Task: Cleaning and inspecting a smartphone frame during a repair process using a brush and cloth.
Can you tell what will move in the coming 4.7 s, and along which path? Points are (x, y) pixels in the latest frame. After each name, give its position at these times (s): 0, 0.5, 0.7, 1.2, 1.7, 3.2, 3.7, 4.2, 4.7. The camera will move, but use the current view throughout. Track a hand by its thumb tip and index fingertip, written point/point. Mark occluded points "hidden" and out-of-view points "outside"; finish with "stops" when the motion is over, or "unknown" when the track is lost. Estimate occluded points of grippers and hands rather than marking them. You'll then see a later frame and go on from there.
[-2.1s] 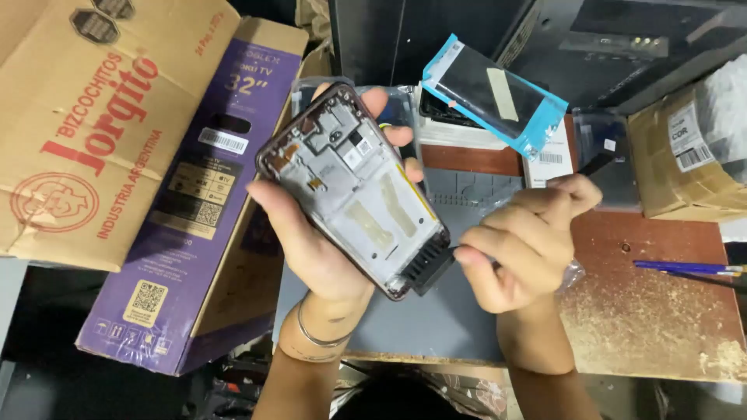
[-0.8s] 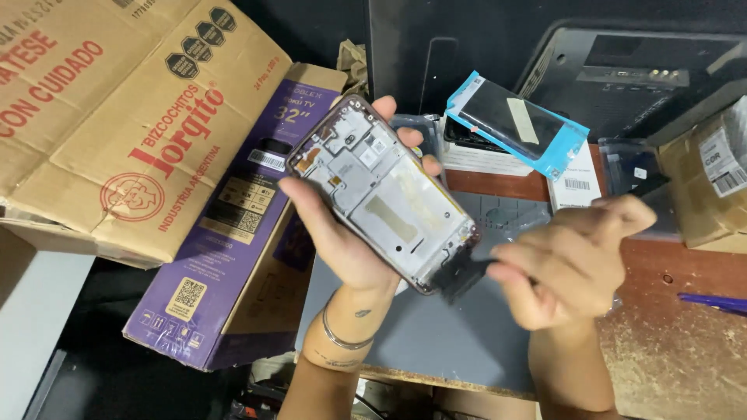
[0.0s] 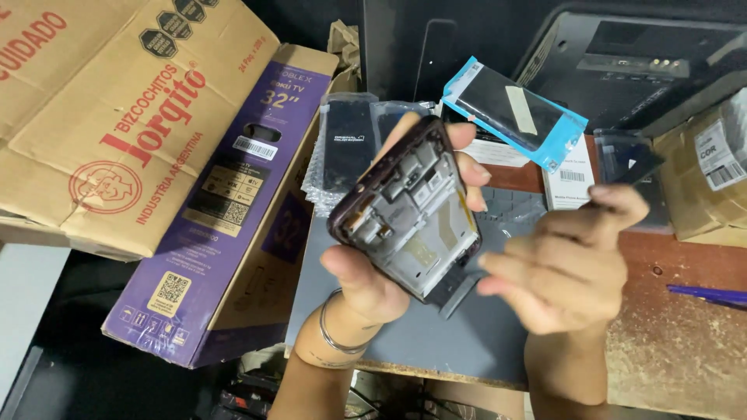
maroon smartphone frame: (406, 210) (433, 228) (449, 229) (497, 232) (539, 238) (504, 239) (518, 263) (511, 264) (402, 217)
black cleaning brush: (537, 239) (568, 237) (589, 204) (625, 225) (643, 262) (599, 221) outside (649, 183) (499, 204)
left hand: (329, 258)/(414, 117) (364, 308)/(437, 157) (382, 316)/(464, 165) (442, 296)/(522, 163) (491, 306)/(556, 192) (495, 284)/(567, 186) (464, 213)/(552, 171) (443, 202)/(557, 174) (290, 229)/(382, 147)
right hand: (480, 284)/(479, 267) (529, 281)/(520, 256) (549, 228)/(541, 211) (553, 263)/(547, 229) (567, 298)/(540, 258) (657, 206)/(615, 208) (746, 207)/(690, 196) (597, 179)/(584, 184) (474, 227)/(472, 223)

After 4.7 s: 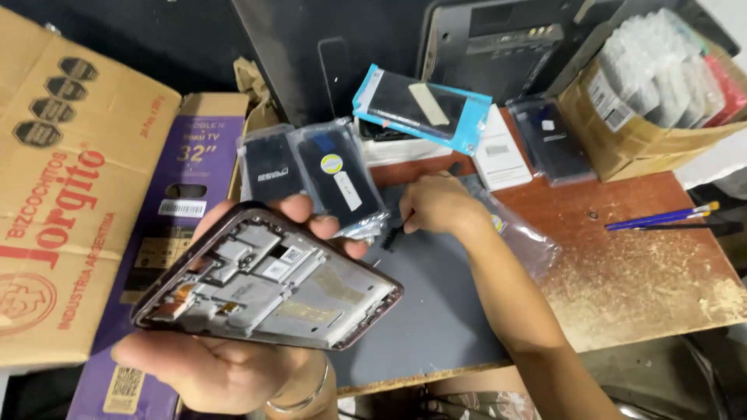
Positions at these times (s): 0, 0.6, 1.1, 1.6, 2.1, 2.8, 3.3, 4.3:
maroon smartphone frame: (271, 280) (269, 271) (307, 310) (338, 364) (386, 349) (410, 311) (457, 340) (437, 326)
thin metal pry tool: hidden hidden hidden hidden (511, 260) (505, 310) (564, 314) (537, 300)
left hand: (131, 340)/(221, 216) (148, 327)/(245, 204) (300, 295)/(320, 220) (316, 352)/(367, 252) (392, 346)/(430, 266) (432, 318)/(422, 273) (472, 344)/(477, 302) (454, 317)/(461, 276)
right hand: (412, 232)/(409, 229) (379, 270)/(391, 263) (435, 212)/(435, 196) (436, 217)/(439, 203) (524, 284)/(514, 298) (526, 312)/(512, 328) (584, 336)/(565, 340) (546, 303)/(546, 320)

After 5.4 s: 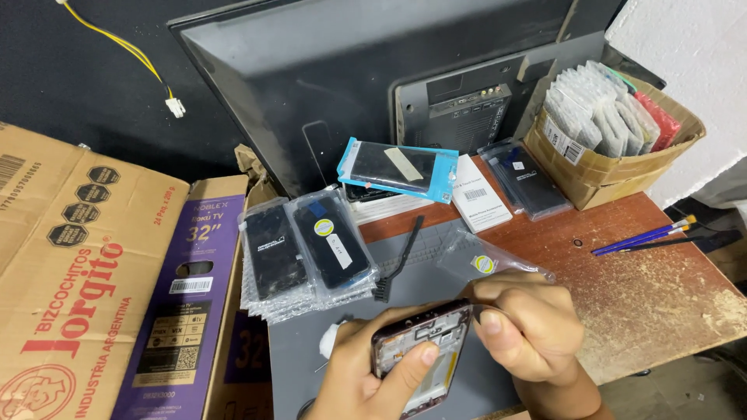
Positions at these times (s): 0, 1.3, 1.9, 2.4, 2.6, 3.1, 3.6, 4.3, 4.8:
maroon smartphone frame: (423, 356) (412, 359) (422, 354) (418, 352) (420, 351) (430, 350) (427, 342) (424, 338) (388, 302)
thin metal pry tool: (487, 315) (484, 313) (487, 309) (485, 308) (486, 307) (489, 304) (484, 296) (479, 281) (467, 264)
left hand: (433, 345)/(441, 308) (420, 341)/(435, 323) (434, 344)/(443, 311) (432, 336)/(441, 320) (434, 338)/(445, 308) (446, 340)/(445, 307) (439, 336)/(443, 297) (428, 326)/(434, 286) (393, 301)/(391, 260)
right hand: (485, 316)/(516, 335) (490, 303)/(483, 339) (493, 305)/(493, 331) (493, 302)/(493, 328) (491, 301)/(492, 327) (496, 303)/(494, 323) (492, 296)/(487, 317) (482, 280)/(481, 305) (454, 262)/(458, 275)

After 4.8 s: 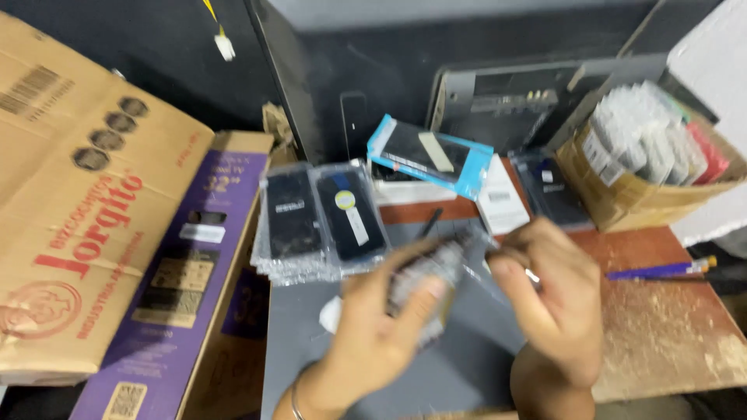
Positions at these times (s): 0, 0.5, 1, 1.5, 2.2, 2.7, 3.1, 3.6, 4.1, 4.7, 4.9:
maroon smartphone frame: (427, 286) (331, 266) (330, 284) (395, 290) (446, 283) (373, 316) (299, 285) (253, 350) (228, 348) (268, 363) (275, 357)
black cleaning brush: (428, 225) (428, 225) (409, 255) (497, 274) (528, 308) (537, 197) (443, 271) (456, 282) (426, 318) stops
clear plastic bag with yellow sticker: (484, 262) (484, 262) (484, 262) (484, 262) (484, 262) (484, 262) (484, 262) (484, 262) (423, 387) outside outside
left hand: (435, 286)/(435, 245) (346, 270)/(333, 214) (337, 274)/(341, 218) (398, 300)/(405, 244) (438, 286)/(458, 244) (381, 322)/(383, 265) (310, 287)/(258, 263) (172, 324)/(227, 269) (198, 297)/(204, 305) (253, 318)/(261, 323) (264, 312)/(264, 316)
right hand: (502, 257)/(499, 272) (407, 282)/(415, 268) (427, 268)/(422, 260) (521, 233)/(501, 228) (544, 281)/(514, 272) (539, 190)/(530, 187) (444, 269)/(445, 259) (505, 284)/(517, 272) (482, 336)/(478, 322) (440, 381)/(444, 378) (440, 380)/(444, 378)

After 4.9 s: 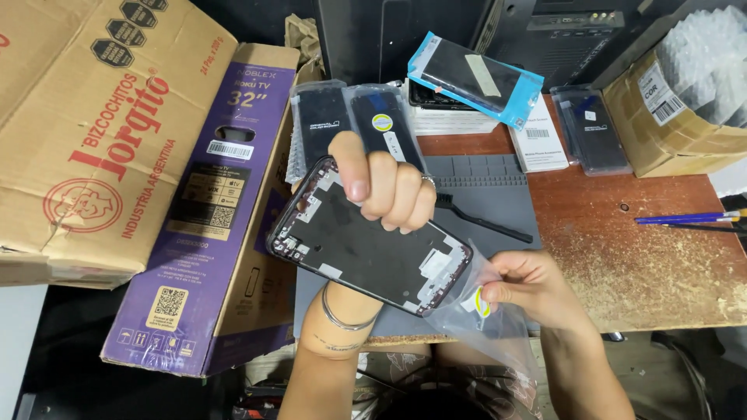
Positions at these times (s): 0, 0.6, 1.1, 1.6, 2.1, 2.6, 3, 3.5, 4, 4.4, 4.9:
maroon smartphone frame: (368, 238) (402, 239) (383, 258) (432, 243) (420, 221) (446, 214) (479, 210) (556, 219) (554, 248) (561, 252) (524, 223)
clear plastic bag with yellow sticker: (484, 317) (489, 337) (481, 334) (487, 332) (496, 318) (491, 328) (518, 317) (521, 316) (541, 274) (577, 253) (533, 211)
left hand: (357, 193)/(355, 198) (370, 170)/(418, 184) (372, 178)/(432, 196) (407, 175)/(473, 188) (395, 180)/(406, 197) (400, 189)/(440, 204) (432, 196)/(459, 208) (523, 206)/(511, 229) (539, 204)/(565, 213) (569, 281)/(598, 217) (530, 183)/(523, 185)
right hand: (483, 296)/(485, 295) (488, 307)/(483, 297) (492, 297)/(487, 287) (494, 298)/(493, 283) (477, 321)/(474, 291) (484, 322)/(482, 307) (502, 309)/(496, 304) (488, 300)/(506, 305) (524, 276)/(520, 277) (579, 245)/(572, 232) (527, 259)/(528, 239)

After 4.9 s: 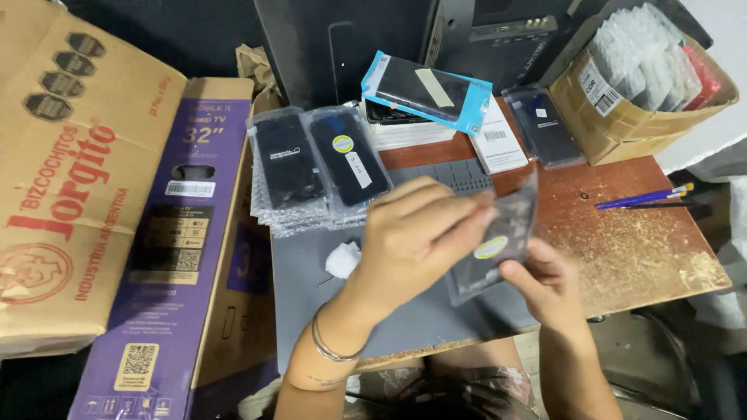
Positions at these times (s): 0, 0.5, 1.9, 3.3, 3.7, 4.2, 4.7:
maroon smartphone frame: (490, 247) (353, 153) (338, 139) stops
clear plastic bag with yellow sticker: (494, 243) (352, 158) (341, 144) stops
black smartphone frame with silver interior: (545, 127) (545, 127) (537, 118) (435, 223) (492, 195) (515, 175) (531, 181)
clear plastic sleeve with white label: (544, 124) (544, 124) (540, 117) (511, 191) hidden hidden hidden
left hand: (490, 208)/(483, 209) (220, 231)/(236, 138) (451, 233)/(422, 261) (403, 226)/(402, 220) (446, 237)/(412, 152) (450, 227)/(382, 136) (451, 224)/(394, 139)
right hand: (503, 268)/(501, 248) (387, 174)/(387, 188) (556, 152)/(573, 159) (542, 183)/(579, 169) (551, 211)/(556, 158) (562, 212)/(631, 92) (571, 238)/(630, 122)

